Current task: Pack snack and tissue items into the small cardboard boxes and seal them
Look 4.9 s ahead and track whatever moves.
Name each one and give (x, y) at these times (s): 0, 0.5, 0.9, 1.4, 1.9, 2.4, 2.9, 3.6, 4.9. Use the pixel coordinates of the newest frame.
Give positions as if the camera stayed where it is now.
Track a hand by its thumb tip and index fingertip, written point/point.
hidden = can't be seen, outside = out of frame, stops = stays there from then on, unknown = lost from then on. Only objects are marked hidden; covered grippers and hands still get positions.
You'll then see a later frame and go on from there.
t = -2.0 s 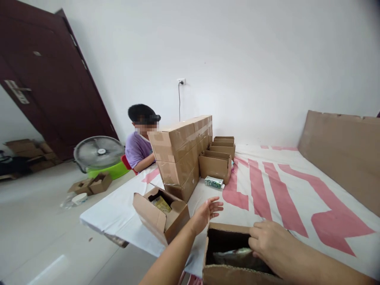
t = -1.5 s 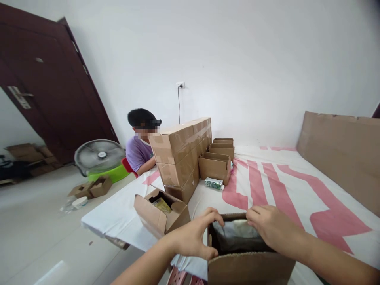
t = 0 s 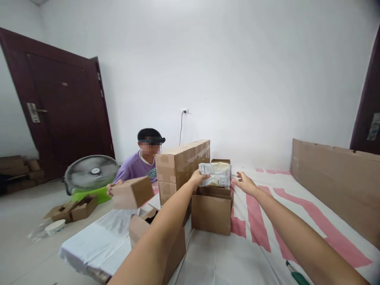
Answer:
white and yellow soft packet: (215, 174) (232, 207) (222, 230) (207, 228) (208, 223) (211, 218) (214, 214) stops
small taped cardboard box: (163, 241) (163, 241) (163, 241) (163, 241) (163, 241) (163, 241) (163, 241) (167, 246) (244, 278)
left hand: (210, 170)/(210, 169) (224, 210)/(222, 200) (217, 251)/(210, 227) (215, 249)/(206, 233) (212, 241)/(203, 227) (216, 231)/(206, 221) (218, 232)/(209, 218) (152, 219)/(155, 206) (216, 260)/(218, 241)
right hand: (232, 179)/(236, 172) (236, 217)/(237, 205) (227, 239)/(231, 231) (220, 245)/(222, 229) (223, 238)/(225, 228) (225, 235)/(226, 229) (225, 235)/(225, 230) (222, 238)/(221, 237) (269, 277)/(260, 256)

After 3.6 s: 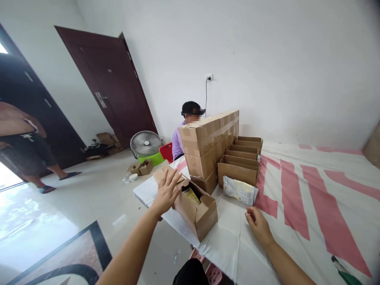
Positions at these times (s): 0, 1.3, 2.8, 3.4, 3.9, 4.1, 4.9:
small taped cardboard box: (195, 208) (270, 257) (270, 261) (270, 256) (271, 257) (270, 257) (266, 257)
green utility knife: (347, 274) (347, 274) (261, 232) (327, 263) outside outside outside
left hand: (180, 186)/(182, 175) (240, 234)/(243, 217) (239, 232)/(236, 210) stops
right hand: (247, 213)/(246, 210) (306, 272)/(295, 245) (268, 236)/(258, 225) (337, 274)/(322, 260) outside outside (261, 235)/(250, 217)

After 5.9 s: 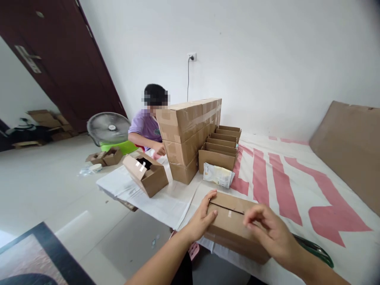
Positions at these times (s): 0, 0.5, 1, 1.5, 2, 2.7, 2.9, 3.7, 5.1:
small taped cardboard box: (237, 226) (237, 220) (239, 223) (245, 233) (244, 238) (246, 233) (233, 217) (231, 207) (231, 207)
yellow snack box: hidden hidden hidden (275, 248) (275, 248) (253, 232) (258, 205) (234, 144) (275, 243)
left hand: (217, 210)/(217, 194) (218, 207)/(217, 194) (215, 211)/(209, 196) (216, 247)/(229, 240) (210, 248)/(206, 244) (212, 241)/(211, 233) (203, 215)/(203, 211) (229, 147)/(230, 142) (190, 196)/(194, 189)
right hand: (250, 220)/(248, 221) outside outside (301, 260)/(281, 237) (277, 243)/(285, 253) (266, 242)/(253, 223) (264, 196)/(252, 181) (241, 146)/(244, 139) (278, 261)/(272, 238)

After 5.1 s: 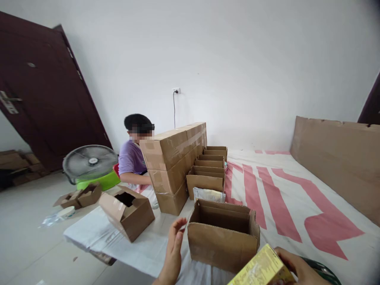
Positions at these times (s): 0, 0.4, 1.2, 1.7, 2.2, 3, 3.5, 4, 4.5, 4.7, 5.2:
small taped cardboard box: (223, 236) (199, 207) (197, 202) (202, 194) (204, 191) (207, 186) (207, 181) (208, 176) stops
yellow snack box: (261, 271) (212, 237) (210, 232) (215, 225) (216, 220) (205, 206) (205, 199) (206, 193) stops
small taped cardboard box: (128, 213) (128, 213) (128, 213) (128, 213) (128, 213) (128, 213) (128, 213) (128, 213) (128, 213) (128, 213) (140, 220)
left hand: (178, 230)/(183, 221) (183, 228)/(175, 220) (188, 228)/(193, 226) (194, 219)/(198, 219) unknown
right hand: outside/(271, 266) (222, 249)/(224, 233) (218, 248)/(222, 235) (221, 238)/(226, 229) (225, 234)/(230, 223) (223, 246)/(224, 225) (224, 247)/(223, 227) (225, 245)/(223, 229) (226, 242)/(223, 232) (224, 243)/(223, 233) (223, 243)/(223, 235)

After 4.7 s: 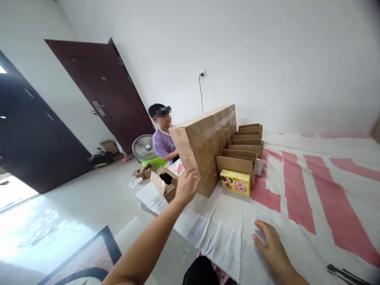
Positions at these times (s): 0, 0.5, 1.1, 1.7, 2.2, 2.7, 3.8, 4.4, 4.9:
small taped cardboard box: (166, 184) (177, 194) (189, 206) (249, 236) (248, 236) (246, 231) (249, 237) (249, 242) (248, 237)
green utility knife: (347, 276) (347, 276) (347, 276) (347, 276) (347, 276) (347, 276) hidden (226, 201) (256, 207)
right hand: (255, 233)/(253, 223) (254, 233)/(253, 225) (254, 234)/(252, 226) (287, 215)/(278, 211) (285, 235)/(284, 240) outside unknown

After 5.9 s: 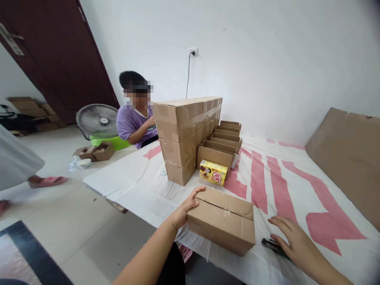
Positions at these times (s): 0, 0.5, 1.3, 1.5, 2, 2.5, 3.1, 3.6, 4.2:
small taped cardboard box: (222, 219) (222, 219) (222, 218) (223, 218) (224, 219) (224, 221) (228, 230) (228, 228) (228, 226)
green utility knife: (277, 248) (285, 259) (285, 259) (285, 259) (285, 259) (285, 259) (285, 259) hidden hidden
left hand: (198, 203)/(204, 189) (197, 203)/(200, 182) (198, 198)/(203, 186) (194, 190)/(203, 186) (199, 202)/(204, 186) (203, 224)/(217, 199) (198, 251)/(203, 210) (194, 253)/(198, 225) (196, 251)/(198, 221)
right hand: (273, 234)/(267, 222) (247, 199)/(243, 193) (235, 212)/(235, 211) (238, 209)/(237, 212) (240, 215)/(242, 213) (245, 243)/(246, 223) (265, 271)/(261, 227) (248, 233)/(241, 229) (244, 224)/(237, 223)

